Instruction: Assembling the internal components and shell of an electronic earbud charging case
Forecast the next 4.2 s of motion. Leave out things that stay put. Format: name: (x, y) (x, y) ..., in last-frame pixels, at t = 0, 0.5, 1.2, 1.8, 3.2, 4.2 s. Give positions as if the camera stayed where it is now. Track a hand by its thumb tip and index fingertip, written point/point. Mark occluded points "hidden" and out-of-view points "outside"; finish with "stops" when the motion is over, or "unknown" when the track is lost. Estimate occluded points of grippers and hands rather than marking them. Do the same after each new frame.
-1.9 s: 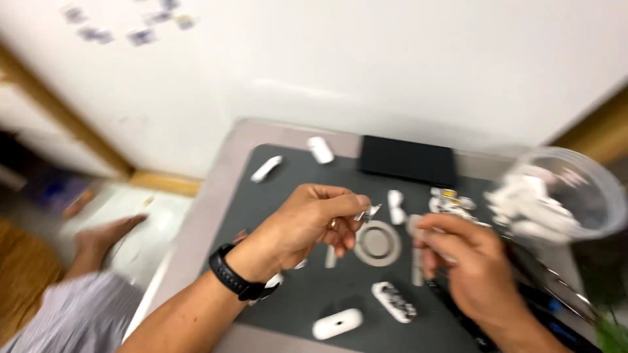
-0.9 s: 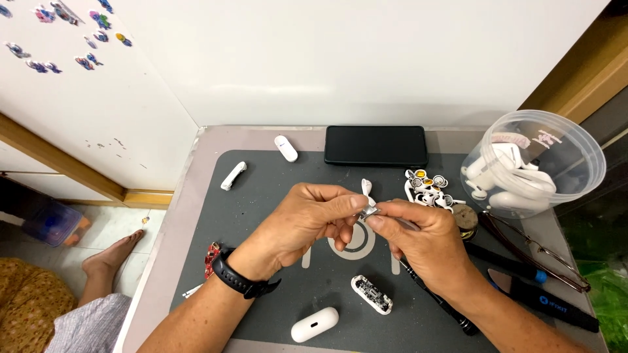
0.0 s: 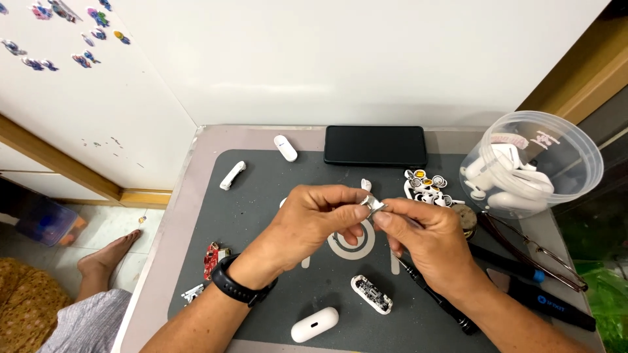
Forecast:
small silver metal hinge: (373, 204) (370, 210) (374, 203) (390, 215) (370, 202) (373, 225)
white oval charging case lid: (411, 223) (410, 223) (410, 213) (408, 218) (391, 213) (382, 224)
left hand: (365, 210)/(374, 202) (362, 214)/(372, 203) (371, 208)/(372, 215) (391, 221)/(395, 215) (372, 208)/(373, 208) (362, 218)/(373, 216)
right hand: (379, 220)/(372, 214) (379, 221)/(379, 211) (412, 191)/(385, 185) (396, 221)/(393, 199) (397, 220)/(388, 190) (391, 225)/(379, 196)

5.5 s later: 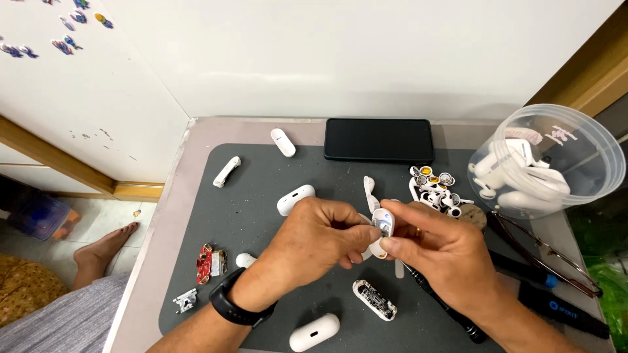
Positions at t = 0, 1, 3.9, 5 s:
small silver metal hinge: (382, 229) (386, 226) (345, 208) (370, 216)
white oval charging case lid: (382, 232) (392, 229) (345, 208) (385, 203)
left hand: (378, 230)/(369, 246) (383, 227)/(384, 235) (343, 189)/(344, 207) (374, 221)/(372, 211)
right hand: (385, 248)/(383, 204) (396, 229)/(388, 196) unknown

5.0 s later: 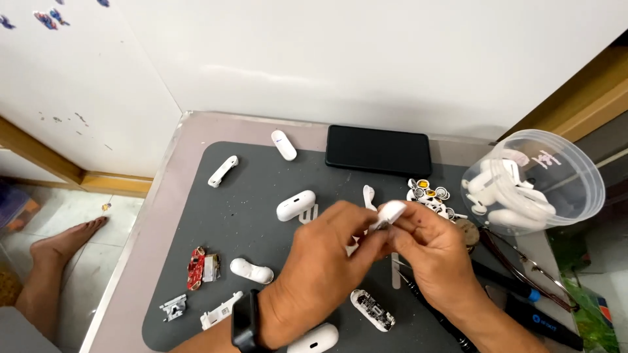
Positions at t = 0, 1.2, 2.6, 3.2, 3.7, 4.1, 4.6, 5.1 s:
small silver metal hinge: (378, 226) (412, 252) (387, 230) stops
white oval charging case lid: (390, 214) (418, 238) (389, 231) (386, 230) (387, 230) (386, 231) (391, 230) (386, 230)
left hand: (381, 232)/(380, 221) (417, 251)/(383, 252) (379, 224)/(382, 238) (375, 223)/(380, 235) (376, 225)/(382, 232) (378, 229)/(380, 241) (385, 234)/(392, 232) (378, 223)/(382, 233)
right hand: (387, 232)/(381, 216) (393, 245)/(395, 231) (394, 235)/(372, 214) (391, 246)/(382, 208) (389, 245)/(380, 209) (387, 247)/(381, 213) (394, 240)/(392, 214) (385, 246)/(379, 211)

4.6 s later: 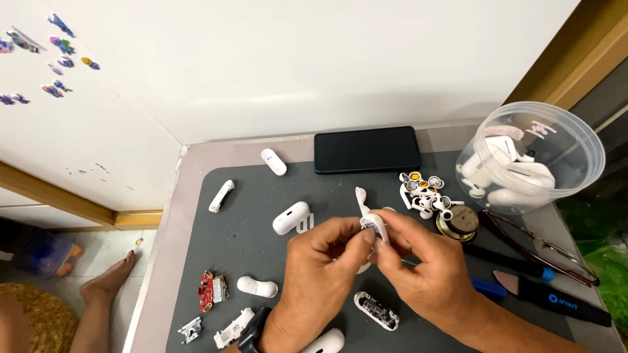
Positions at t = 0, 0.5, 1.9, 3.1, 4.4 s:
small silver metal hinge: (371, 227) (369, 230) (381, 224) (374, 239) (361, 239)
white oval charging case lid: (376, 229) (372, 230) (382, 227) (373, 244) (364, 243)
left hand: (369, 234)/(376, 231) (360, 225)/(367, 234) (368, 233)/(376, 233) (371, 253)/(376, 235) (347, 236)/(359, 249)
right hand: (382, 238)/(375, 214) (374, 246)/(366, 212) (387, 232)/(373, 220) (389, 215)/(377, 249) (380, 248)/(367, 236)

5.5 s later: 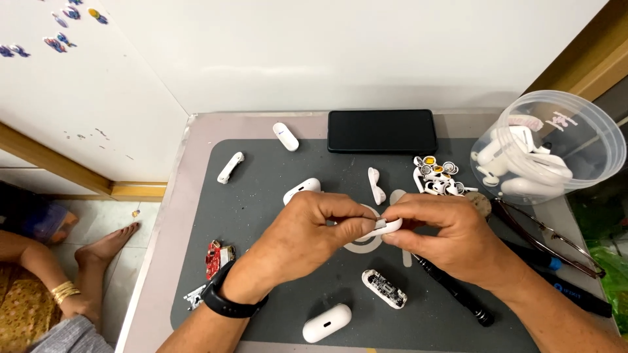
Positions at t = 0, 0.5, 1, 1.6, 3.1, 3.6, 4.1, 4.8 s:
small silver metal hinge: (380, 224) (375, 228) (376, 218) (374, 235) (382, 211) (386, 211) (380, 203) (381, 196)
white oval charging case lid: (380, 229) (375, 233) (378, 222) (385, 237) (384, 213) (392, 215) (381, 206) (382, 198)
left hand: (372, 224)/(379, 227) (367, 224)/(376, 234) (371, 232)/(378, 228) (373, 238)/(387, 230) (373, 203)/(380, 187) (376, 210)/(386, 191) (380, 211)/(378, 176) (382, 208)/(374, 172)
right hand: (383, 235)/(384, 219) (381, 240)/(380, 222) (385, 234)/(384, 226) (383, 242)/(387, 236) (390, 224)/(385, 201) (396, 217)/(392, 210) (394, 220)/(387, 197) (402, 209)/(388, 190)

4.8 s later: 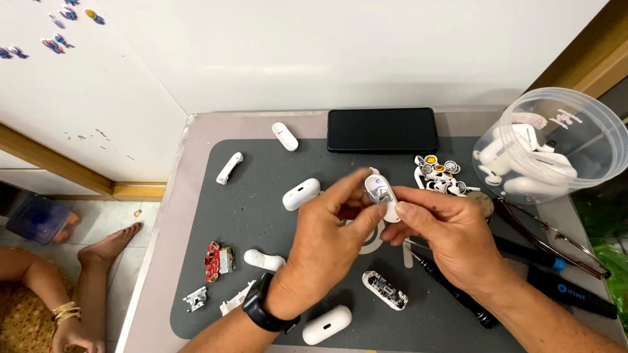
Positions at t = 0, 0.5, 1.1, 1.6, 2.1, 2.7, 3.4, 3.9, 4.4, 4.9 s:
small silver metal hinge: (381, 196) (383, 191) (381, 188) (382, 188) (383, 192) (380, 195) (396, 201) (389, 200) (386, 195) (385, 196)
white oval charging case lid: (382, 198) (388, 195) (388, 192) (390, 188) (386, 195) (382, 198) (398, 202) (389, 202) (389, 197) (386, 198)
left hand: (381, 208)/(374, 172) (380, 199)/(382, 208) (374, 194)/(381, 199) (376, 194)/(379, 205) (378, 196)/(382, 211) (378, 197)/(385, 205) (394, 216)/(395, 215) (387, 209)/(389, 227) (383, 202)/(385, 224) (381, 201)/(380, 224)
right hand: (402, 209)/(388, 189) (405, 204)/(390, 188) (406, 203)/(395, 186) (409, 199)/(394, 184) (407, 205)/(396, 189) (401, 210)/(393, 190) (408, 210)/(406, 194) (404, 210)/(398, 190) (405, 202)/(390, 189) (403, 204)/(388, 190)

